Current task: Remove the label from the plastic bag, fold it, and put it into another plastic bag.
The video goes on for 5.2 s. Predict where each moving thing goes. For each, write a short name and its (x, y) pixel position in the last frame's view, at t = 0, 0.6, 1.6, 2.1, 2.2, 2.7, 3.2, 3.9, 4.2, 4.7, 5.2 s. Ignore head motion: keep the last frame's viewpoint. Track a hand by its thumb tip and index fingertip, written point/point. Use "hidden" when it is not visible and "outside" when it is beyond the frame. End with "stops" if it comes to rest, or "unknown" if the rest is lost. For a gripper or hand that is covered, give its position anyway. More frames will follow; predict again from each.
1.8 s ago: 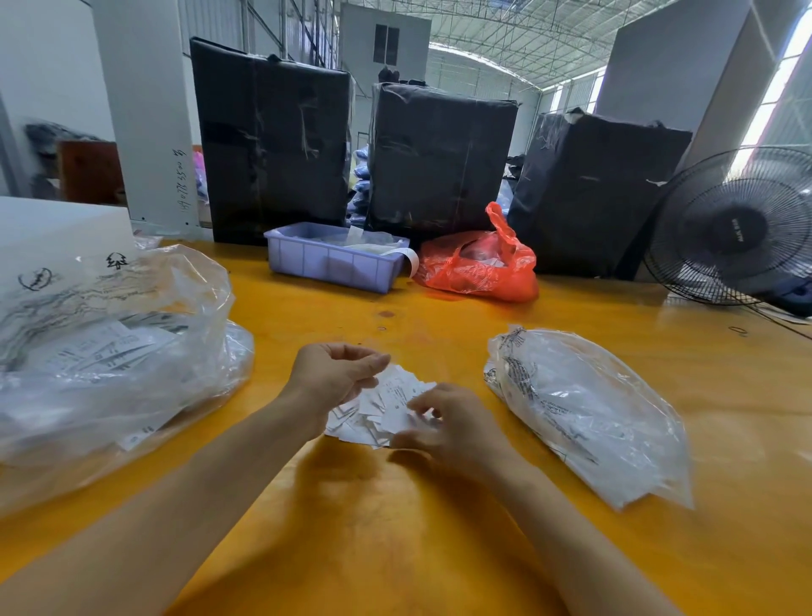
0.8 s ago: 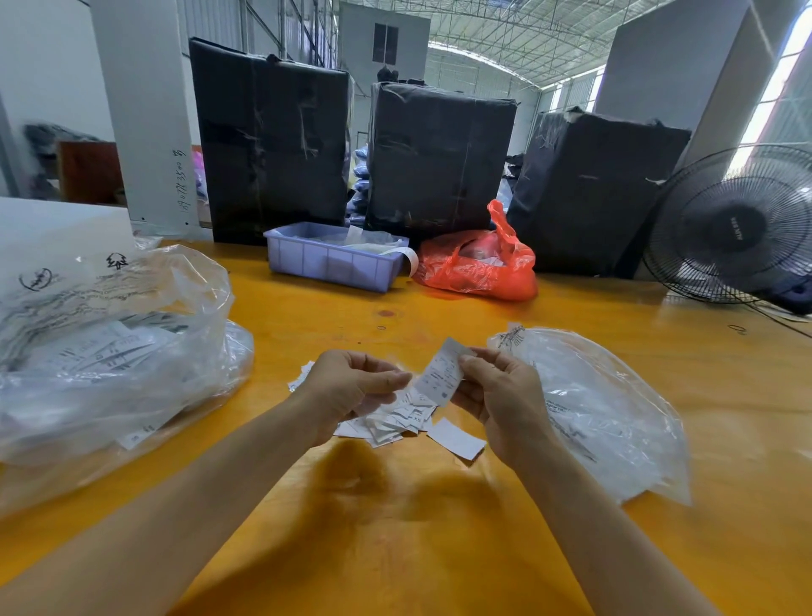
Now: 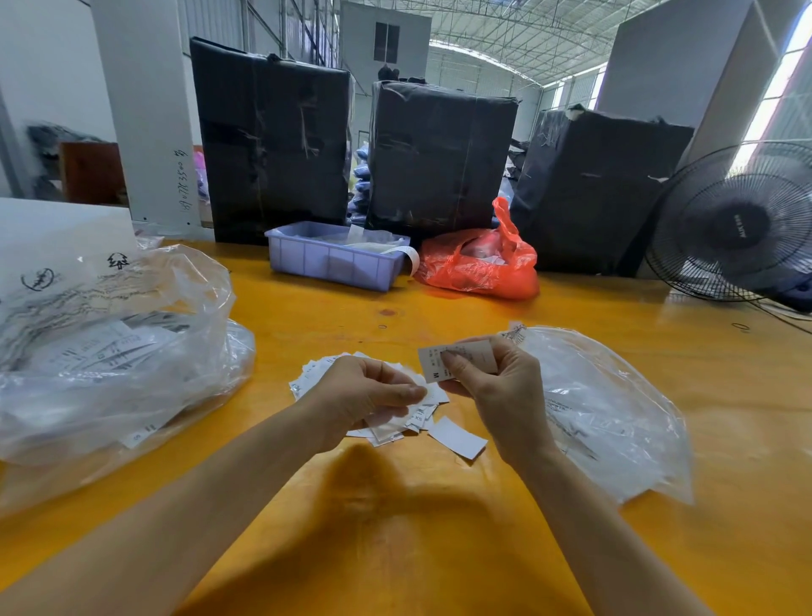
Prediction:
white printed paper label: (457, 359) (451, 363) (443, 373) (451, 363) (451, 364) (448, 363) (436, 383) (426, 397) (405, 404) (398, 392) (388, 371)
left hand: (428, 395)/(413, 392) (427, 394)/(416, 392) (424, 401)/(418, 394) (423, 395)/(421, 394) (425, 395)/(423, 392) (431, 404)/(430, 402) (419, 388)/(413, 392) (419, 374)/(414, 399) (412, 364)/(412, 392) (411, 345)/(415, 367) (386, 363)/(373, 366)
right hand: (442, 354)/(449, 357) (437, 358)/(446, 358) (429, 369)/(432, 370) (437, 359)/(446, 365) (436, 359)/(445, 366) (434, 357)/(443, 361) (423, 382)/(432, 384) (412, 400)/(418, 379) (428, 378)/(424, 355) (413, 381)/(407, 361) (437, 367)/(433, 362)

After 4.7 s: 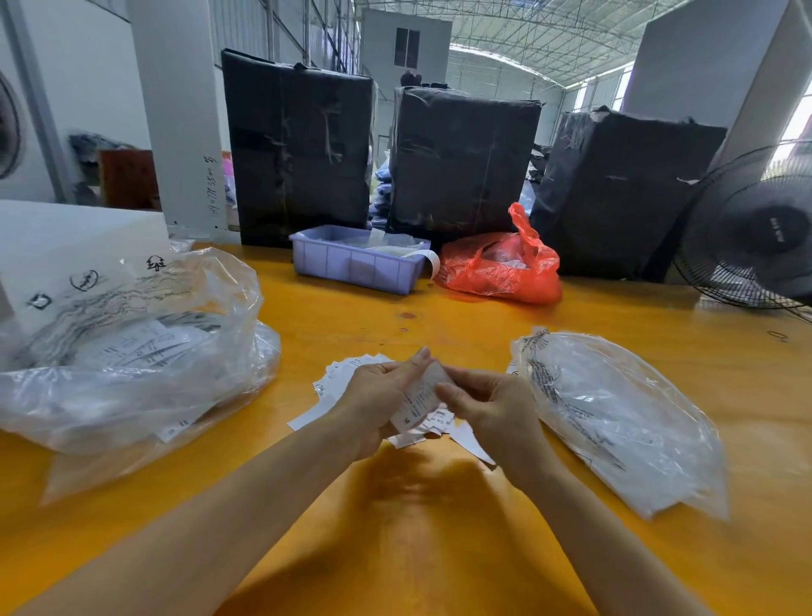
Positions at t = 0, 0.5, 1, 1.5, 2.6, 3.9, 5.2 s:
white printed paper label: (420, 395) (411, 374) hidden hidden hidden hidden hidden
white printed paper label: (472, 443) (472, 443) (472, 443) (472, 443) (472, 443) (472, 443) (483, 368)
left hand: (434, 348)/(437, 370) (409, 366)/(396, 368) (121, 350)/(103, 345) (305, 287)/(282, 272) (420, 390)/(429, 385) (434, 391)/(415, 369) (435, 386)/(424, 368)
right hand: (435, 384)/(429, 364) (460, 371)/(456, 366) (572, 409)/(593, 406) (604, 393)/(599, 401) (594, 332)/(604, 328) (453, 452)/(473, 445) (477, 361)/(493, 335)

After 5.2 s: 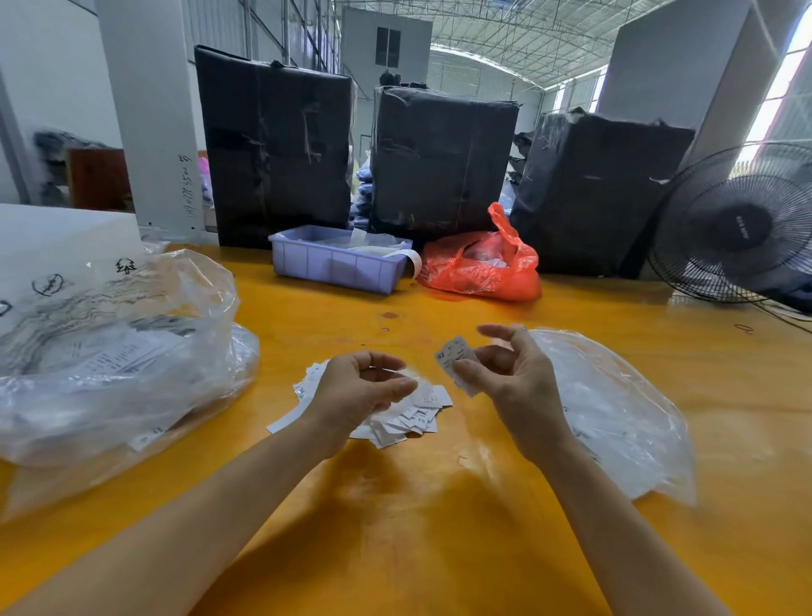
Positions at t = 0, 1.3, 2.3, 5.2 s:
white printed paper label: (462, 366) (453, 383) (441, 405) hidden
left hand: (416, 385)/(405, 368) (426, 393)/(419, 377) (429, 394)/(419, 383) (266, 280)/(250, 262)
right hand: (456, 359)/(472, 333) (443, 374)/(445, 365) (424, 396)/(427, 382) (562, 335)/(571, 319)

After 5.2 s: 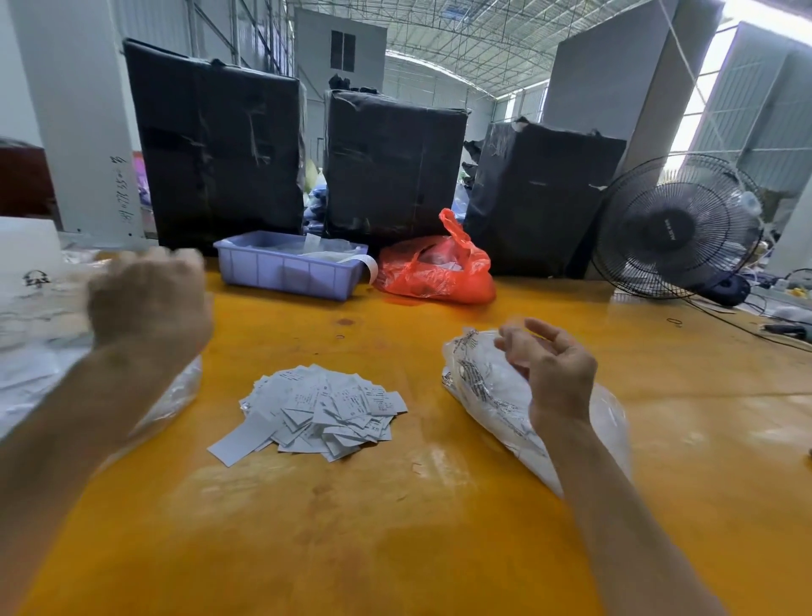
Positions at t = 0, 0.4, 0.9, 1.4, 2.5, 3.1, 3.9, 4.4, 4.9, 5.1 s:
white printed paper label: hidden hidden hidden hidden hidden hidden (371, 426) (406, 386) stops
left hand: (204, 290)/(186, 272) (418, 381)/(420, 394) (372, 352)/(370, 366) (376, 361)/(367, 357) (367, 367)/(350, 356) (341, 369)/(324, 373) (344, 379)/(324, 377) (347, 372)/(343, 379) (367, 391)/(370, 397) (374, 396)/(377, 403)
right hand: (509, 336)/(517, 321) (395, 361)/(387, 339) (380, 386)/(379, 385) (368, 397)/(366, 400) (376, 393)/(376, 388) (380, 394)/(381, 377) (345, 436)/(382, 412) (400, 388)/(394, 387) (397, 368)/(394, 367) (398, 369)/(394, 366)

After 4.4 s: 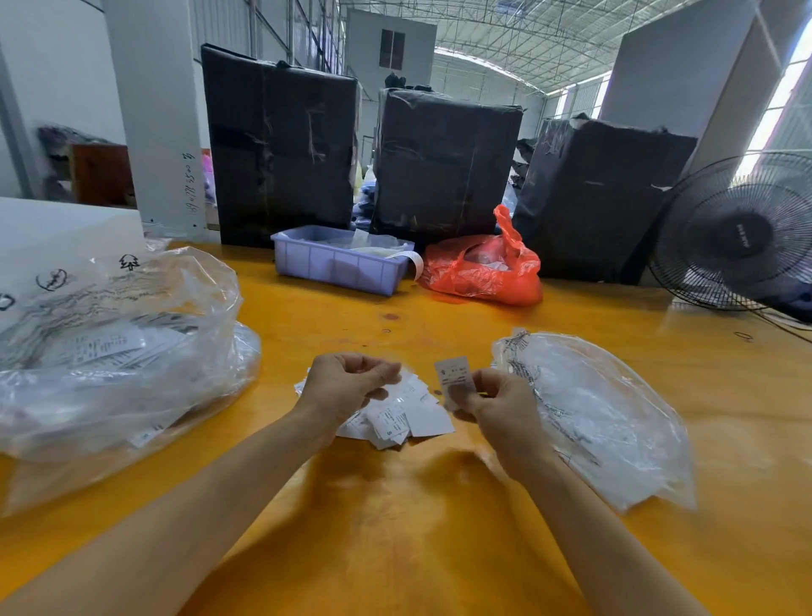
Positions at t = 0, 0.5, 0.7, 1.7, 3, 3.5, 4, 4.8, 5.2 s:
white printed paper label: (455, 382) (455, 380) (455, 380) (449, 383) (448, 388) (440, 396) (466, 372) (460, 386) (447, 401)
left hand: (399, 364)/(394, 371) (417, 384)/(420, 390) (425, 390)/(428, 396) (428, 397)/(430, 399) (425, 397)/(425, 397) (433, 405)/(424, 402) (425, 383)/(428, 392) (424, 375)/(430, 386) (429, 385)/(431, 393)
right hand: (449, 384)/(444, 382) (449, 364)/(446, 362) (450, 365)/(447, 362) (442, 369)/(442, 367) (442, 378)/(444, 375) (428, 383)/(437, 384) (442, 374)/(459, 348) (441, 390)/(447, 381) (427, 397)/(429, 381)

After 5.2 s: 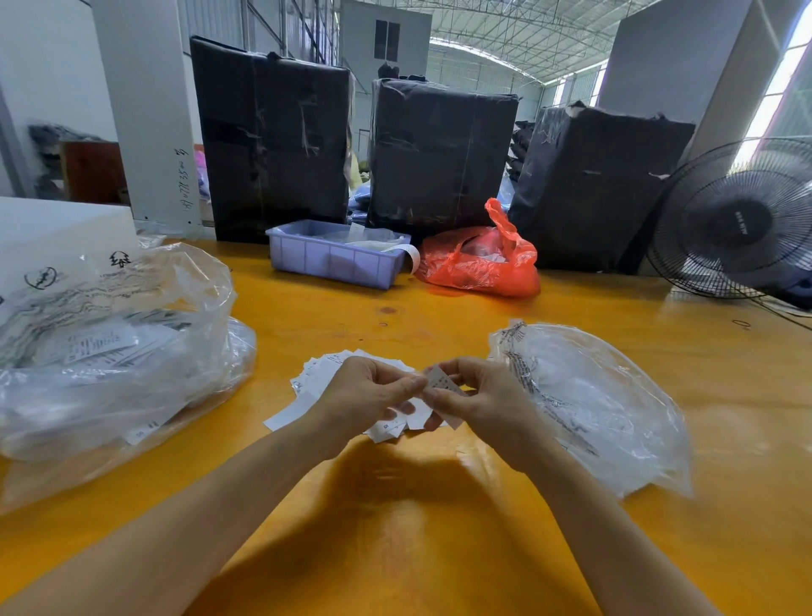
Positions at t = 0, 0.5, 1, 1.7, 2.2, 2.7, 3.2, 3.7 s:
white printed paper label: (443, 394) (431, 398) (405, 391) (407, 356) (395, 366) (384, 389) (375, 385) hidden
left hand: (424, 378)/(428, 386) (426, 376)/(431, 384) (419, 361)/(418, 365) (400, 355)/(395, 357) (406, 389)/(400, 381) (388, 355)/(387, 365) (383, 356)/(377, 361) (76, 318)/(72, 315)
right hand: (423, 390)/(425, 374) (423, 393)/(435, 356) (421, 361)/(415, 346) (419, 340)/(420, 340) (405, 349)/(404, 341) (397, 359)/(391, 358) (386, 355)/(376, 351) (425, 383)/(417, 376)

